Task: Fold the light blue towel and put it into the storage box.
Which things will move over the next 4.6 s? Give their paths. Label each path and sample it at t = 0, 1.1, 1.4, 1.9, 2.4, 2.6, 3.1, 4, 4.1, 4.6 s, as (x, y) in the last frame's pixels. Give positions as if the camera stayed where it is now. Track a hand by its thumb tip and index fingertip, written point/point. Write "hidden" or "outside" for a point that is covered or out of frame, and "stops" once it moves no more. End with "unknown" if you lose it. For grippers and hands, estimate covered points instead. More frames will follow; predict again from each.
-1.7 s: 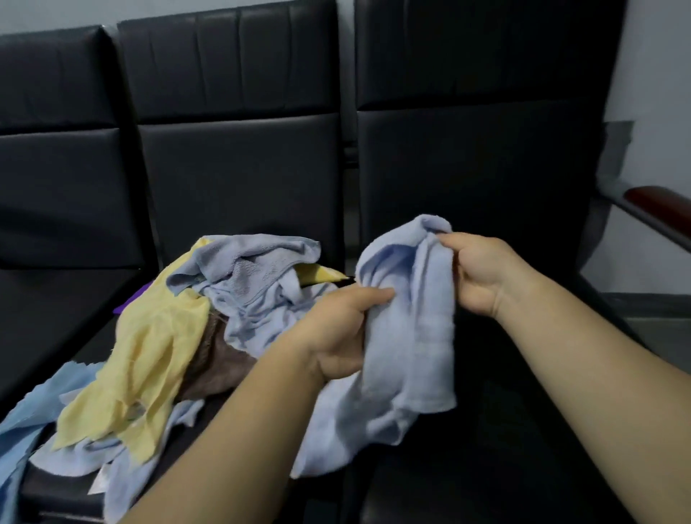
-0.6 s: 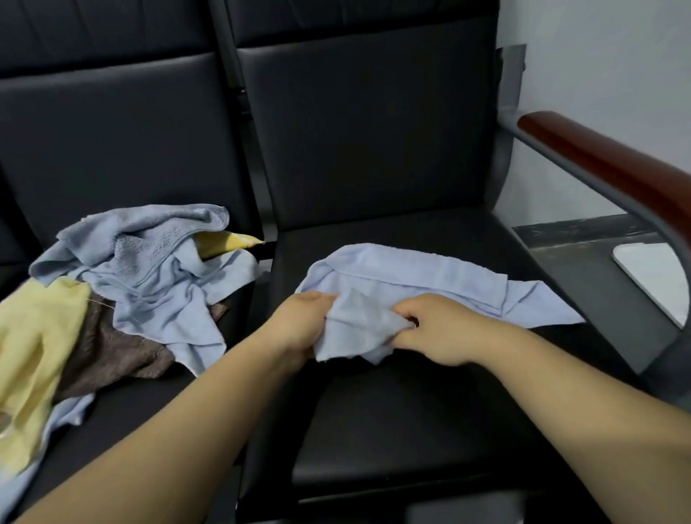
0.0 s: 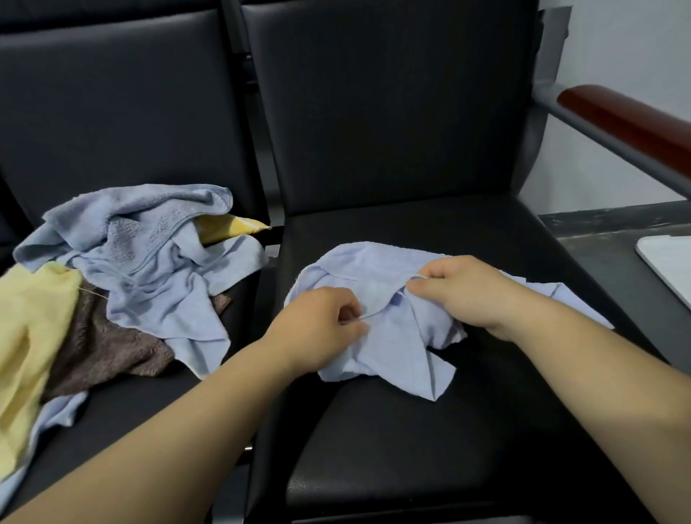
pale lavender-blue towel: (389, 313) (374, 324) (365, 340) (402, 311) (379, 300) (370, 301) (373, 292) (376, 272) (372, 276) (370, 289)
left hand: (366, 320)/(356, 316) (307, 243)/(314, 257) (354, 258)/(355, 254) (383, 291)/(395, 289) (335, 297)/(326, 295) (313, 248)/(308, 259) (306, 243)/(300, 258) (317, 290)/(322, 283) (319, 265)/(333, 259) (319, 256)/(331, 246)
right hand: (408, 284)/(422, 303) (417, 280)/(420, 262) (367, 319)/(365, 294) (413, 213)/(432, 235) (448, 198)/(416, 215) (400, 286)/(408, 292) (411, 245)/(439, 244) (410, 278)/(402, 272) (412, 315)/(414, 303) (420, 310)/(420, 314)

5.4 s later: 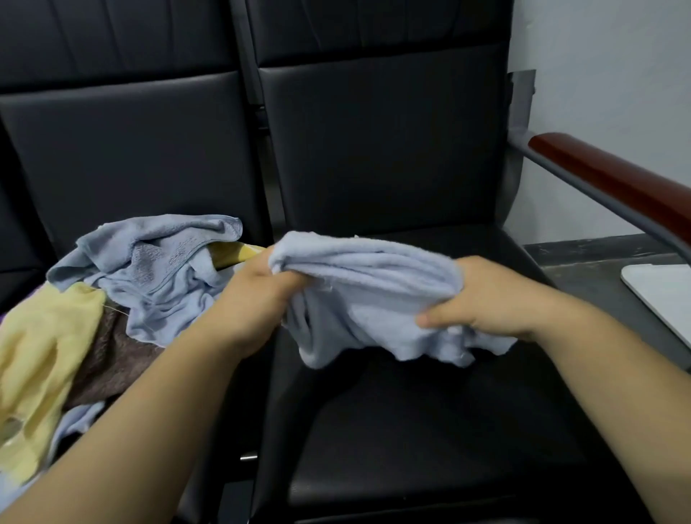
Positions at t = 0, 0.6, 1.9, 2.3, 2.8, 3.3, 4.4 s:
pale lavender-blue towel: (373, 294) (378, 292) (370, 321) (371, 386) (364, 387) (367, 394) (364, 396)
left hand: (319, 278)/(333, 272) (325, 270)/(335, 250) (331, 347)/(303, 336) (301, 386)/(305, 385) (269, 309)/(262, 324) (284, 312)/(276, 319) (283, 300)/(275, 311)
right hand: (419, 318)/(408, 304) (428, 303)/(416, 293) (447, 356)/(455, 338) (450, 369)/(464, 372) (415, 290)/(421, 295) (427, 301)/(424, 301) (417, 284)/(417, 283)

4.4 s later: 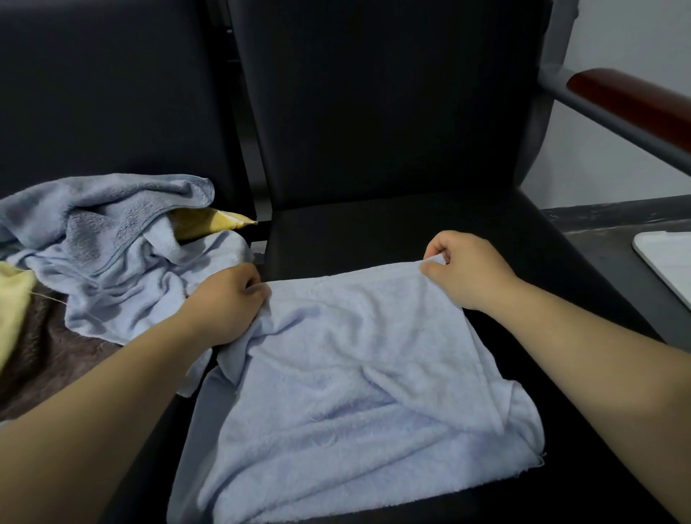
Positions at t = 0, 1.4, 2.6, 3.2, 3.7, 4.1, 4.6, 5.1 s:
pale lavender-blue towel: (362, 394) (355, 386) (355, 356) (387, 225) (395, 335) (394, 314) (392, 312) (405, 316)
left hand: (263, 280)/(254, 295) (227, 290)/(230, 285) (197, 254)/(205, 259) (229, 247)/(226, 263) (244, 289)/(241, 298) (267, 257)/(263, 272) (279, 264)/(262, 264) (381, 304)/(363, 299)
right hand: (426, 260)/(425, 260) (448, 262)/(442, 265) (458, 224)/(459, 216) (536, 215)/(533, 225) (530, 275)/(526, 286) (514, 241)/(515, 252) (498, 249)/(514, 245) (488, 307)/(486, 317)

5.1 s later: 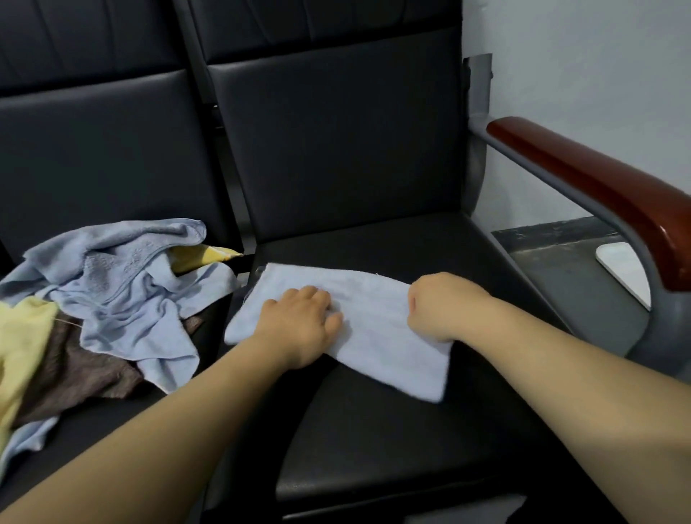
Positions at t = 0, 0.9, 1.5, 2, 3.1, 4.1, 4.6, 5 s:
pale lavender-blue towel: (358, 322) (320, 299) (349, 363) (349, 359) outside hidden hidden hidden
left hand: (337, 313)/(326, 312) (291, 352)/(297, 350) (266, 304)/(269, 309) (305, 327)/(285, 339) outside (212, 328)/(207, 312) outside outside
right hand: (423, 310)/(423, 319) (356, 366)/(351, 353) (376, 315)/(373, 307) (370, 325)/(400, 327) outside (269, 317)/(274, 303) (19, 372)/(11, 366) outside

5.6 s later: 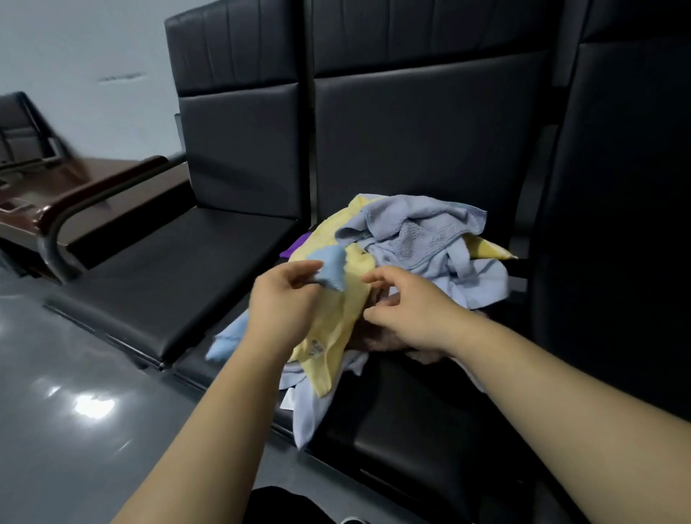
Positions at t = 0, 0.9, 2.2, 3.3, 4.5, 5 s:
sky-blue cloth with zigzag edges: (318, 270) outside (690, 427) outside outside outside
left hand: (308, 289)/(317, 266) outside (608, 360)/(604, 364) (598, 381)/(588, 383) (671, 401)/(665, 383) (681, 473)/outside
right hand: (365, 311)/(356, 280) outside outside outside outside outside

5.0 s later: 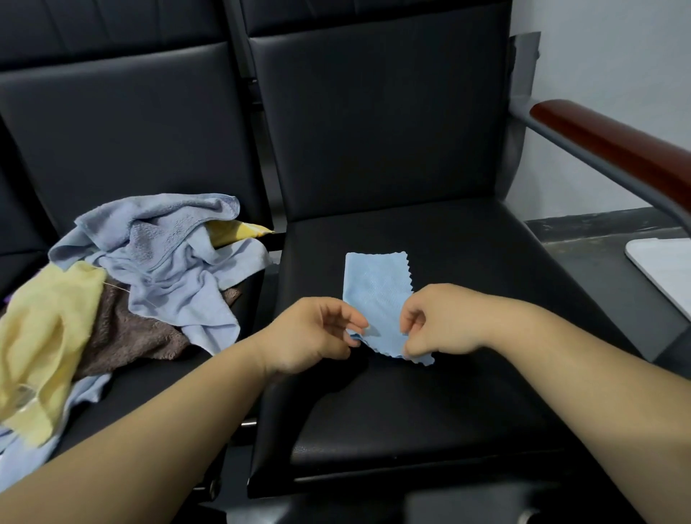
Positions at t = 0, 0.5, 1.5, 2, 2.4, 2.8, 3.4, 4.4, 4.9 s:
sky-blue cloth with zigzag edges: (380, 303) (369, 317) (368, 311) (368, 289) outside outside outside hidden hidden
gray-blue terry towel: (147, 229) (147, 229) (147, 229) (147, 229) (147, 229) (147, 229) (147, 229) (147, 229) (117, 223)
left hand: (344, 358)/(363, 335) (323, 326)/(336, 311) (322, 281)/(322, 276) (333, 287)/(330, 292) (569, 250)/(568, 249) outside (654, 357)/(689, 335) (86, 285)/(64, 256) (114, 261)/(61, 218)
right hand: (407, 352)/(403, 337) (407, 328)/(426, 318) (402, 296)/(412, 305) (401, 298)/(405, 293) (676, 299)/(653, 290) outside outside (148, 246)/(150, 224) (139, 214)/(146, 213)

